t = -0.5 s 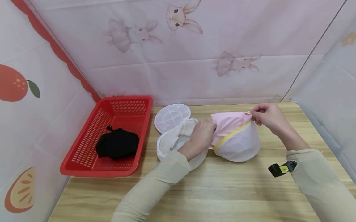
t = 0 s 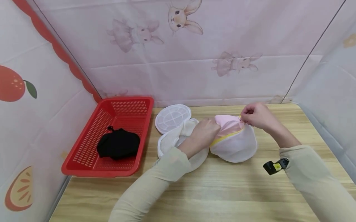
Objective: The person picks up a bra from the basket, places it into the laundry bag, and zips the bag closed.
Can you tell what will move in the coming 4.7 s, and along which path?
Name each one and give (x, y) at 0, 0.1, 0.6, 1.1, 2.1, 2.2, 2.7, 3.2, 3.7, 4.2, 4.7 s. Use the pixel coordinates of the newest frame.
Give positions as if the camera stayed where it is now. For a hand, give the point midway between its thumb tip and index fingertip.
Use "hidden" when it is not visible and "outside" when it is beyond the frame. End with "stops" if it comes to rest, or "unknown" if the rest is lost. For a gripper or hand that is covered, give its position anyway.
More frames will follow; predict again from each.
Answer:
pink bra: (229, 126) (229, 125) (227, 125) (233, 128) (236, 134) (238, 133) (240, 136) stops
yellow-trimmed mesh laundry bag: (235, 142) (235, 141) (234, 141) (234, 144) (236, 140) (236, 140) (241, 140) (242, 142) (243, 145) (243, 145) (236, 145)
left hand: (210, 128) (210, 127) (209, 127) (215, 129) (229, 132) (230, 133) (216, 124) (212, 141) (216, 139) (216, 131) (217, 128)
right hand: (239, 117) (238, 117) (235, 119) (239, 121) (243, 113) (247, 115) (261, 122) (263, 127) (263, 132) stops

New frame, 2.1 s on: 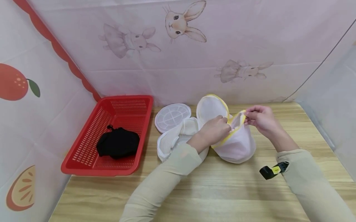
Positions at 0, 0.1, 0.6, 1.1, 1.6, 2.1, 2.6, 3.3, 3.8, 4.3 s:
pink bra: (235, 133) (236, 132) (238, 136) (238, 136) (238, 136) (238, 136) (238, 136) (239, 138) (240, 146) (241, 147)
yellow-trimmed mesh laundry bag: (234, 140) (234, 140) (239, 140) (240, 141) (241, 145) (241, 145) (234, 145) (235, 144) (235, 147) (235, 149)
left hand: (227, 132) (228, 133) (214, 123) (211, 140) (215, 139) (215, 131) (216, 128) (218, 127) stops
right hand: (241, 113) (245, 115) (259, 122) (261, 127) (261, 132) (262, 130) (261, 131) (234, 123) (230, 139) (230, 140)

